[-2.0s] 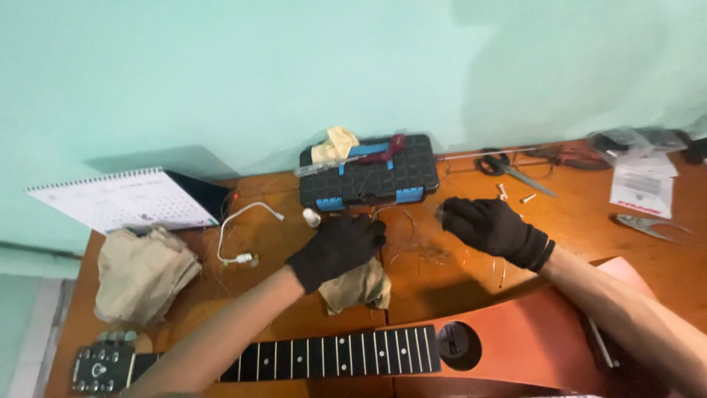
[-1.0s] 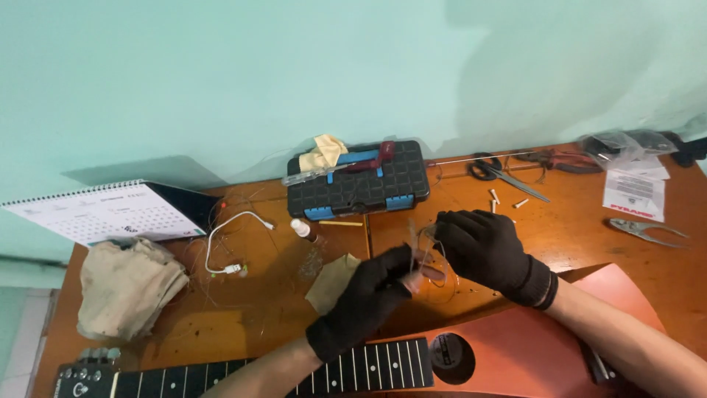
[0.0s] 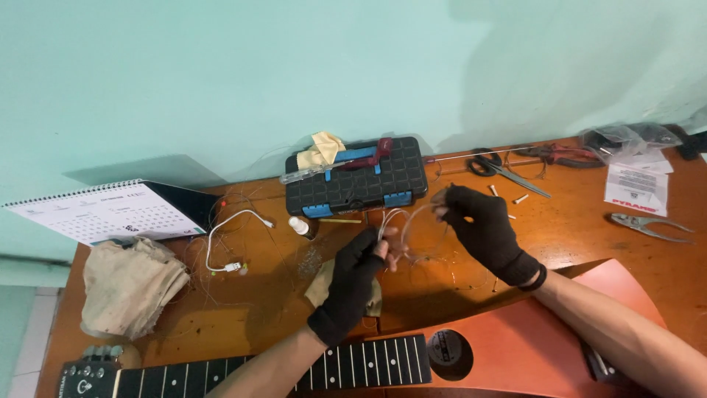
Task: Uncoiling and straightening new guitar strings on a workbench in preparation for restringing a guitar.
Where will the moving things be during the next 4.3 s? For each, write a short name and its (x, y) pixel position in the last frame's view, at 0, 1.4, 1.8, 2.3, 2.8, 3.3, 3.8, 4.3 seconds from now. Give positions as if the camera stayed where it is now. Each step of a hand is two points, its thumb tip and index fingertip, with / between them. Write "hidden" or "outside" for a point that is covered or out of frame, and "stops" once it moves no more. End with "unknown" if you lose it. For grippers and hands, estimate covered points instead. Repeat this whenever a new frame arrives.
bunch of coiled guitar strings: (407, 230) (388, 224) (389, 224) (388, 227) (324, 199) (385, 221) (370, 213) (406, 241)
left hand: (386, 245)/(398, 233) (381, 251)/(382, 242) (381, 250)/(383, 245) (381, 250)/(379, 252) (336, 230)/(335, 225) (379, 249)/(381, 249) (367, 242)/(370, 238) (402, 263)/(402, 253)
right hand: (436, 212)/(434, 209) (423, 229)/(405, 249) (427, 234)/(421, 228) (420, 253)/(410, 238) (523, 184)/(503, 197) (418, 280)/(415, 218) (430, 255)/(417, 212) (428, 225)/(426, 230)

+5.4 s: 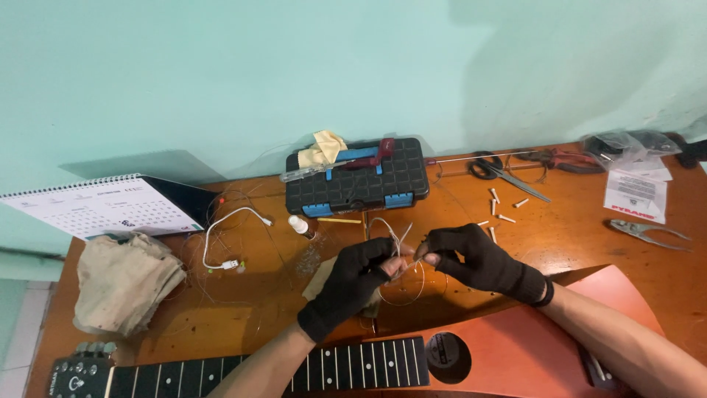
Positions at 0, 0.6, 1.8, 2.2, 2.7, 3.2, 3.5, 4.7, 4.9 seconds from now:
bunch of coiled guitar strings: (394, 245) (389, 243) (422, 233) (432, 244) (413, 248) (410, 252) (424, 229) (432, 237) (440, 234)
left hand: (402, 258)/(409, 257) (390, 250)/(392, 245) (387, 241)/(393, 236) (413, 282)/(412, 282) (393, 248)/(403, 242) (390, 250)/(401, 241) (385, 248)/(397, 227) (396, 259)/(401, 223) (394, 258)/(406, 227)
right hand: (422, 256)/(422, 259) (427, 260)/(415, 236) (465, 226)/(449, 221) (440, 255)/(427, 223) (426, 251)/(426, 245) (433, 244)/(427, 244) (448, 219)/(428, 213) (438, 219)/(431, 231) (450, 209)/(442, 220)

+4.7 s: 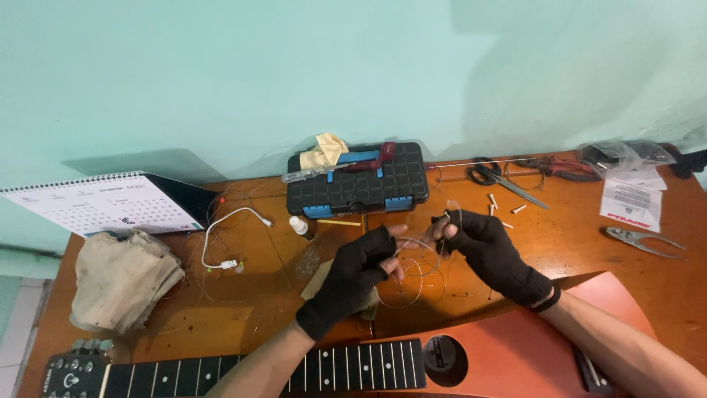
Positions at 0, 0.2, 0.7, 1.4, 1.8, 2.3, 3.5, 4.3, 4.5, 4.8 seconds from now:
bunch of coiled guitar strings: (433, 241) (440, 238) (443, 235) (434, 253) (438, 253) (432, 267) (431, 259) (424, 278) (422, 282) (427, 270)
left hand: (397, 261)/(403, 226) (395, 260)/(407, 230) (365, 240)/(376, 237) (388, 253)/(399, 230) (403, 266)/(406, 257) (387, 267)/(393, 215) (397, 261)/(402, 260) (404, 268)/(402, 264) (404, 278)/(397, 274) (410, 274)/(403, 271)
right hand: (439, 223)/(431, 234) (451, 214)/(442, 224) (449, 213)/(440, 222) (432, 247)/(437, 247) (441, 241)/(450, 252) (439, 246)/(444, 263) (439, 253)/(443, 263) (427, 279)/(438, 287) (425, 287)/(437, 291) (427, 271)/(429, 276)

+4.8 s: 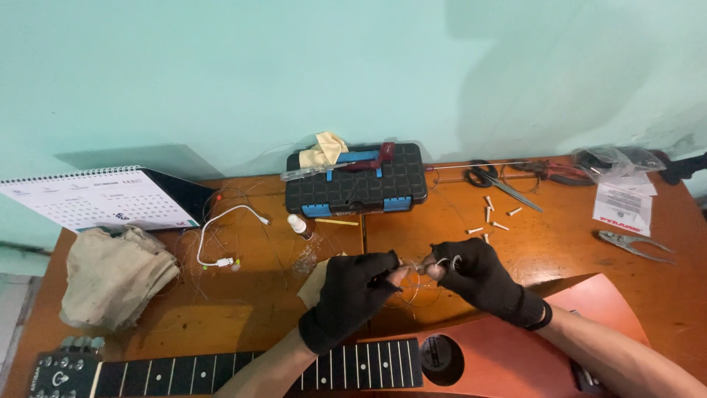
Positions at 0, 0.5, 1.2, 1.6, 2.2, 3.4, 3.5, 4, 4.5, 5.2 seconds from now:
bunch of coiled guitar strings: (426, 270) (427, 270) (427, 266) (448, 256) (445, 259) (427, 264) (427, 264) (432, 263) (441, 253) (442, 256)
left hand: (410, 273)/(402, 270) (410, 273)/(410, 269) (401, 269)/(407, 267) (417, 292)/(415, 291) (422, 295)/(414, 300) (416, 289)/(418, 299) (413, 282)/(421, 294) (414, 284)/(418, 281) (405, 281)/(412, 277) (413, 285)/(418, 294)
right hand: (427, 270)/(428, 276) (422, 272)/(423, 274) (427, 269)/(428, 266) (444, 281)/(437, 273) (443, 291)/(441, 281) (439, 298)/(432, 291) (438, 295)/(434, 288) (436, 291)/(431, 285) (439, 282)/(438, 279) (445, 291)/(436, 278)

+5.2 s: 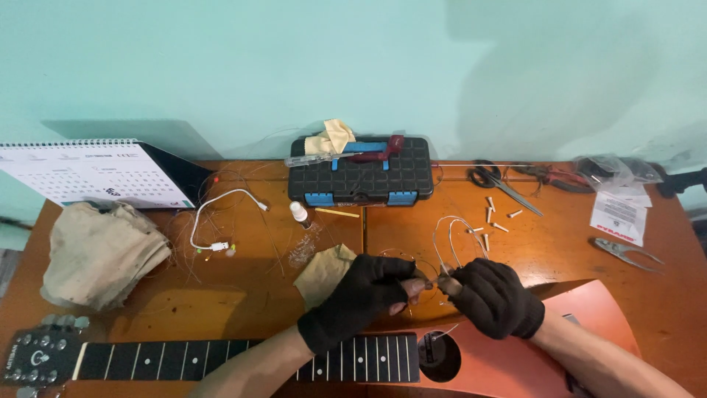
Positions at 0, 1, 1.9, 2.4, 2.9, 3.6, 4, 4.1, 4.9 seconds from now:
bunch of coiled guitar strings: (453, 254) (438, 261) (427, 277) (431, 274) (440, 253) (434, 247) (437, 231) (438, 228) (453, 222)
silver coiled guitar string: hidden hidden hidden hidden (407, 262) (397, 248) (381, 230) stops
left hand: (422, 282)/(426, 291) (424, 288)/(419, 297) (410, 280)/(404, 293) (405, 267)/(412, 269) (380, 239)/(392, 241) (387, 239)/(396, 238) (358, 221)/(370, 214) (355, 221)/(371, 206) (368, 231)/(384, 204)
right hand: (452, 290)/(446, 276) (442, 276)/(439, 279) (431, 275)/(429, 273) (444, 264)/(443, 283) (477, 220)/(458, 229) (446, 261)/(423, 227) (482, 249)/(435, 200) (483, 245)/(439, 194) (510, 231)/(453, 181)

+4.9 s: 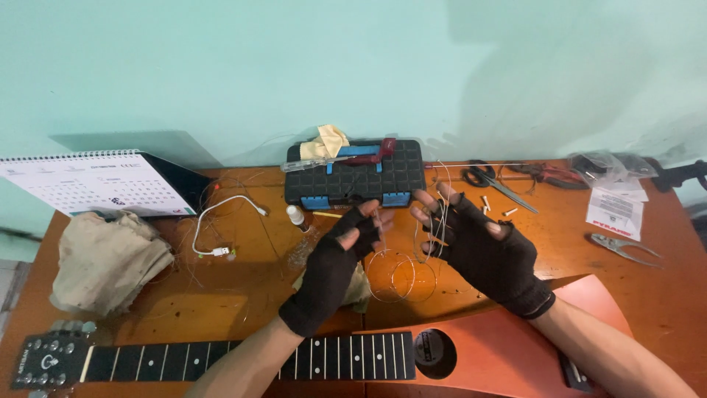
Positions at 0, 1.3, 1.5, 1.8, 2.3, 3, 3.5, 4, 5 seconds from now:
bunch of coiled guitar strings: (440, 221) (656, 323) (659, 325) (644, 329) (633, 344) (654, 354) (655, 363) (623, 358) outside
silver coiled guitar string: (379, 230) (354, 228) stops
right hand: (493, 228)/(440, 181) outside/(684, 304) outside/(684, 306) (668, 347)/(663, 311) (615, 345)/(602, 317) (641, 363)/(616, 348) (669, 369)/(638, 339) outside (273, 335)/(282, 321)

